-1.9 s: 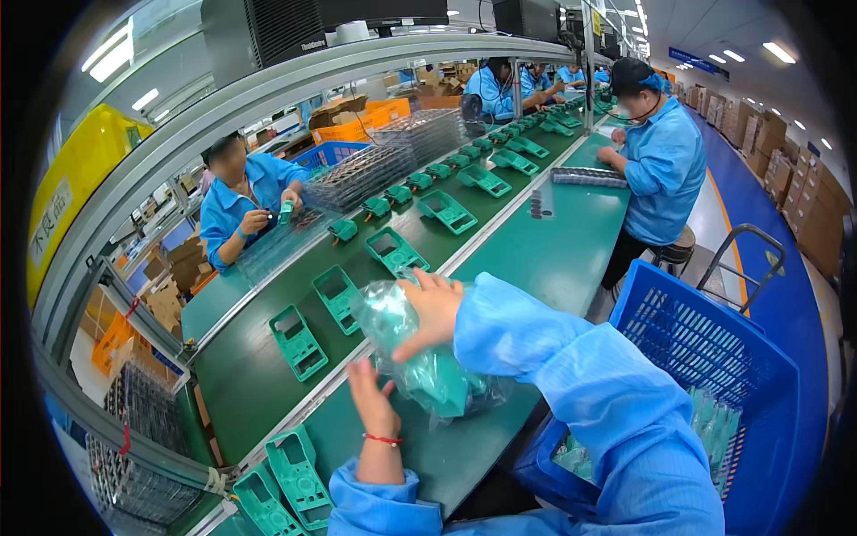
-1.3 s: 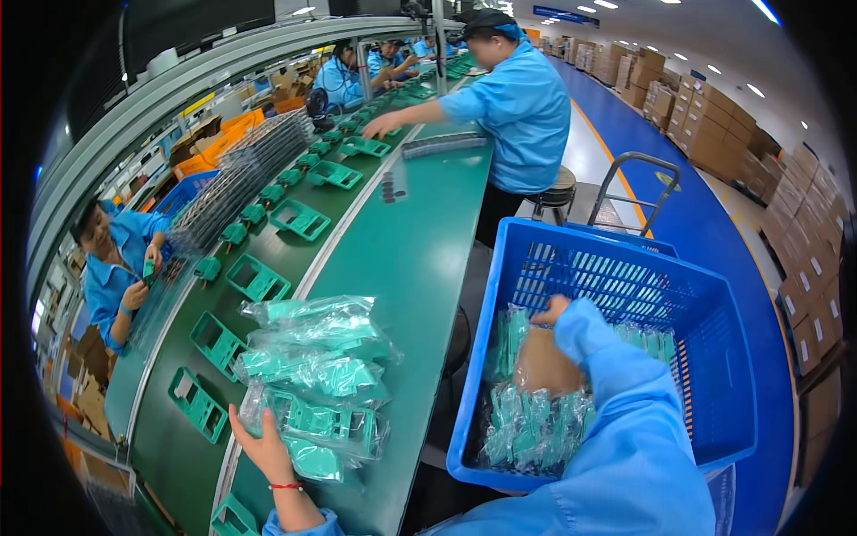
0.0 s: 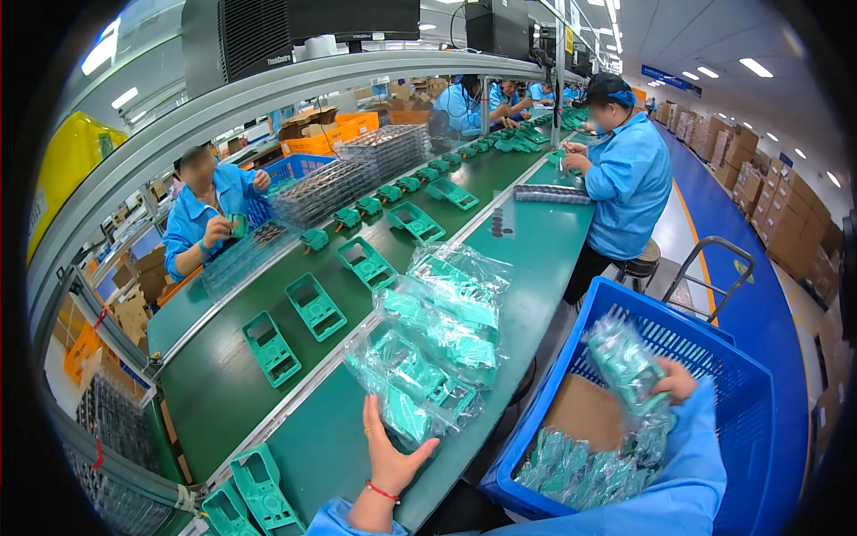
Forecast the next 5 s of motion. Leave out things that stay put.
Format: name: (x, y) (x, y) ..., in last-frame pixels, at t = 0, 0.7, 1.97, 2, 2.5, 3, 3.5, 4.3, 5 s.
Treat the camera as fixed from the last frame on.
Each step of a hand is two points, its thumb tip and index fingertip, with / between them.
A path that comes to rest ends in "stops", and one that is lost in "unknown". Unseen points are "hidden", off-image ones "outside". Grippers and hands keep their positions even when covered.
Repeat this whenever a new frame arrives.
green plastic housing: (399, 409) (391, 411) (367, 417) (369, 416) (387, 408) (353, 443) (336, 496) (367, 476) (291, 469)
bundle of bagged green housings: (625, 364) (461, 290) stops
bundle of bagged green housings: hidden hidden (655, 423) (655, 422) (670, 418) (593, 385) (354, 421) (386, 398) (386, 398)
left hand: (435, 442)/(372, 398) (433, 450)/(366, 400) (408, 436)/(361, 402) (407, 438)/(362, 403) (427, 442)/(365, 403) (387, 476)/(329, 445) (377, 520)/(312, 494) (317, 462)/(308, 436) (264, 509)/(266, 507)
right hand: (653, 391)/(640, 364) (529, 315)/(536, 270) (639, 427)/(666, 419) (639, 426)/(666, 418) (673, 415)/(690, 394) (654, 456)/(627, 287) (362, 453)/(344, 377) (412, 516)/(430, 493) outside/(432, 518)

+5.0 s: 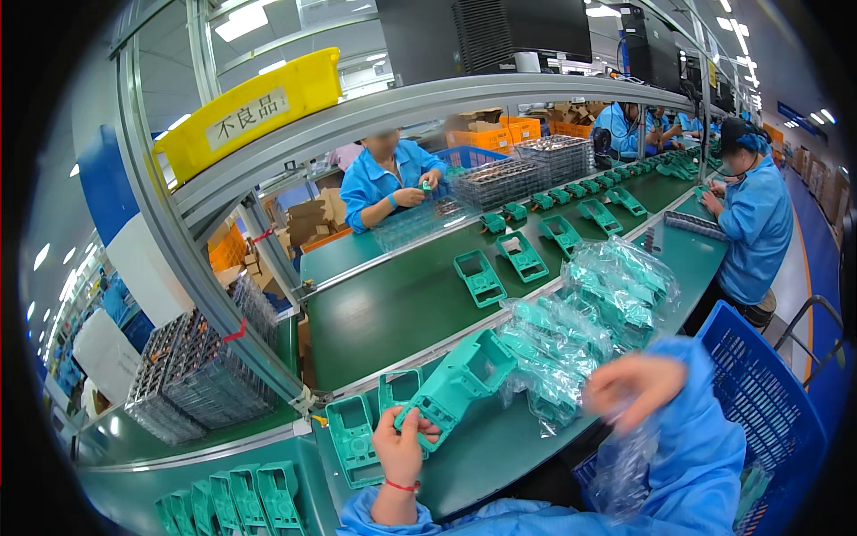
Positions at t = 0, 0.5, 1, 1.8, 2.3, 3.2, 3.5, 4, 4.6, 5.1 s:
green plastic housing: (455, 382) (495, 390) (492, 416) (413, 286) (423, 300) (464, 288) stops
green plastic housing: hidden hidden hidden hidden (537, 371) (471, 430) (475, 435) (465, 430) (490, 417) (491, 415)
bunch of clear plastic bags: (624, 462) (530, 469) (529, 473) (530, 478) (536, 481) (558, 477) (561, 471) (550, 449) (532, 472) (542, 478)
left hand: (413, 411)/(415, 410) (468, 454)/(451, 430) (464, 453)/(429, 412) (435, 316)/(413, 329) (463, 330)/(448, 314) (402, 396)/(409, 385) (431, 459)/(432, 445) (436, 467)/(441, 461) (476, 463)/(472, 447) (490, 479)/(462, 434)
right hand: (618, 430)/(590, 413) (507, 396)/(493, 399) (508, 436)/(496, 432) (503, 440)/(491, 435) (505, 455)/(493, 447) (524, 422)/(519, 398) (530, 415)/(525, 400) (562, 374)/(569, 365) (503, 431)/(488, 417) (513, 439)/(499, 430)

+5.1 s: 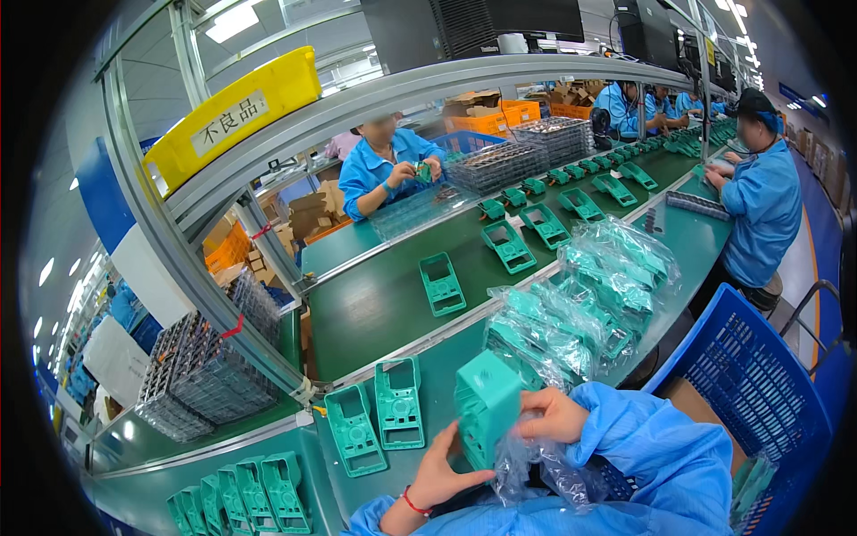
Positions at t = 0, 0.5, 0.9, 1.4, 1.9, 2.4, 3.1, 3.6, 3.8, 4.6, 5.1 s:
green plastic housing: (485, 406) (488, 416) (362, 298) (374, 317) (383, 314) stops
green plastic housing: hidden hidden (516, 367) (516, 367) (519, 361) (529, 382) (513, 390) (482, 376) (482, 366) (479, 392) (330, 316)
bunch of clear plastic bags: (542, 469) (535, 466) (539, 462) (540, 457) (549, 473) (573, 461) (578, 434) (662, 375) (604, 435) (545, 446) (544, 448)
left hand: (490, 469)/(462, 422) (475, 449)/(437, 410) (385, 331)/(366, 328) (390, 324)/(356, 315) (498, 358)/(485, 316) (493, 363)/(496, 359) (499, 444)/(492, 411) (462, 413)/(468, 399) (457, 413)/(467, 405) (426, 416)/(431, 401) (321, 333)/(320, 329)
right hand: (513, 428)/(498, 418) (516, 428)/(500, 417) (526, 435)/(505, 430) (524, 440)/(525, 433) (520, 457)/(512, 456) (511, 394)/(528, 324) (553, 348)/(550, 334) (711, 321)/(708, 299) (582, 412)/(561, 381) (520, 403)/(511, 373) (518, 420)/(509, 402)

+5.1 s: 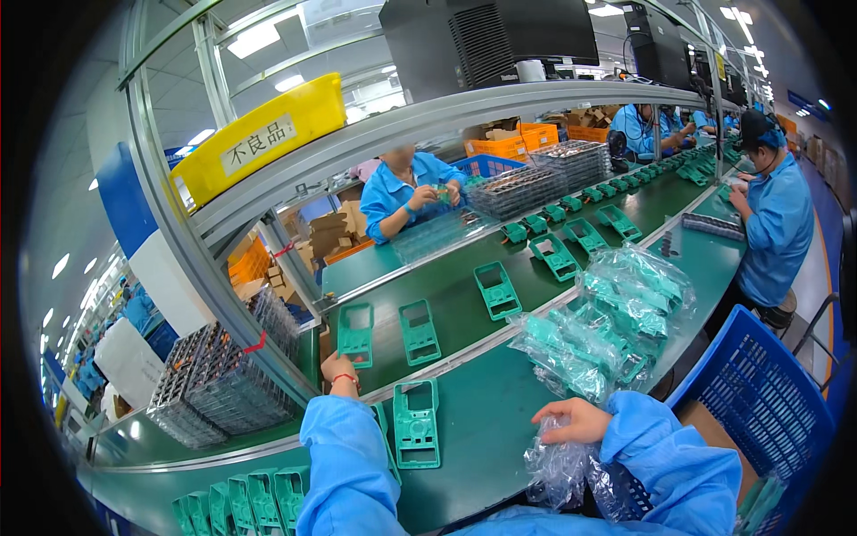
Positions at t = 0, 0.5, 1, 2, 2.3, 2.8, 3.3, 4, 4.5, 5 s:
green plastic housing: (355, 335) (377, 348) (430, 328) (416, 332) stops
green plastic housing: hidden (552, 346) (552, 346) (554, 364) (520, 409) (461, 382) (488, 410) (449, 378) (376, 348) (380, 351)
green plastic housing: hidden hidden hidden hidden hidden hidden hidden (558, 348) (563, 360) (520, 401)
bunch of clear plastic bags: (569, 469) (564, 470) (566, 471) (598, 449) (603, 444) (563, 421) (540, 473) (577, 463) (596, 453) (588, 477)
left hand: (345, 352)/(343, 348) (371, 366)/(371, 345) (419, 341)/(418, 340) (516, 374)/(510, 349) (481, 395)/(487, 390) (436, 411)/(438, 399) (466, 443)/(466, 428) (447, 423)/(410, 383) (395, 357)/(372, 358) (519, 427)/(523, 403)
right hand: (545, 441)/(536, 424) (541, 442)/(531, 425) (539, 442)/(531, 425) (595, 393)/(606, 380) (607, 379)/(613, 371) (592, 387)/(585, 372) (513, 400)/(501, 382) (570, 420)/(557, 386) (575, 408)/(602, 383) (551, 406)/(548, 393)

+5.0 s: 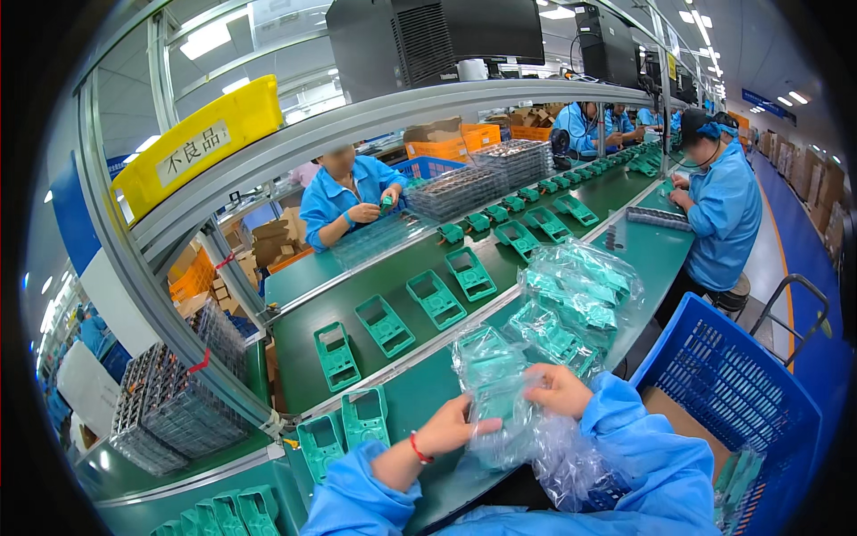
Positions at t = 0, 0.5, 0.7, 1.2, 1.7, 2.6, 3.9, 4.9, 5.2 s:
green plastic housing: (493, 395) (459, 388) (461, 406) (487, 405) (442, 386) (448, 413) (294, 378) stops
green plastic housing: hidden (506, 362) (506, 362) (506, 362) (506, 362) (506, 362) (472, 373) (447, 420) (402, 402)
bunch of clear plastic bags: (576, 462) (547, 483) (562, 469) (569, 425) (592, 433) (526, 463) (521, 452) (535, 421) (553, 407)
left hand: (496, 421)/(495, 397) (449, 397)/(409, 362) (378, 392)/(370, 359) (428, 439)/(437, 427) (395, 418)/(407, 426) (391, 439)/(397, 427) (484, 390)/(482, 371) (438, 448)/(439, 430) (411, 434)/(422, 430)
right hand: (526, 396)/(520, 383) (506, 437)/(495, 408) (530, 419)/(517, 409) (578, 338)/(567, 337) (588, 396)/(571, 376) (507, 422)/(489, 397) (506, 421)/(516, 395) (539, 356)/(529, 351) (546, 360)/(529, 360)

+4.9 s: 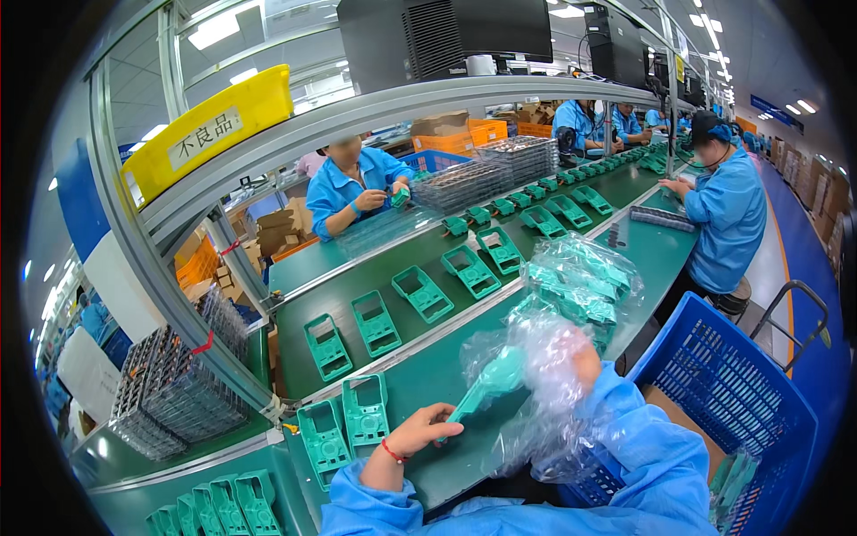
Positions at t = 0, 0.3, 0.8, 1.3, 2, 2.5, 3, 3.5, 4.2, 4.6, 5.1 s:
green plastic housing: (487, 389) (443, 369) (468, 378) (473, 392) (298, 355) stops
green plastic housing: (554, 331) (554, 331) (554, 331) (554, 331) (554, 331) (554, 331) (513, 346) (473, 360) (479, 368) (449, 405) (408, 387)
bunch of clear plastic bags: (556, 402) (574, 388) (540, 440) (528, 454) (521, 433) (518, 445) (538, 449) (537, 445) (536, 421) (525, 416) (515, 396)
left hand: (461, 430)/(459, 413) (434, 415)/(442, 412) (459, 432)/(427, 389) (439, 420)/(412, 389) (321, 367)/(296, 371) (422, 338)/(417, 320) (489, 376)/(491, 371) (454, 414)/(454, 404) (468, 409)/(454, 377) (431, 423)/(465, 413) (428, 439)/(421, 395)
right hand: (560, 337)/(550, 332) (567, 341)/(551, 340) (515, 405)/(503, 363) (506, 419)/(491, 381) (519, 393)/(511, 382) (508, 420)/(507, 408) (517, 418)/(510, 406) (509, 405)/(504, 393) (522, 376)/(533, 333) (512, 365)/(513, 357) (532, 373)/(536, 360)

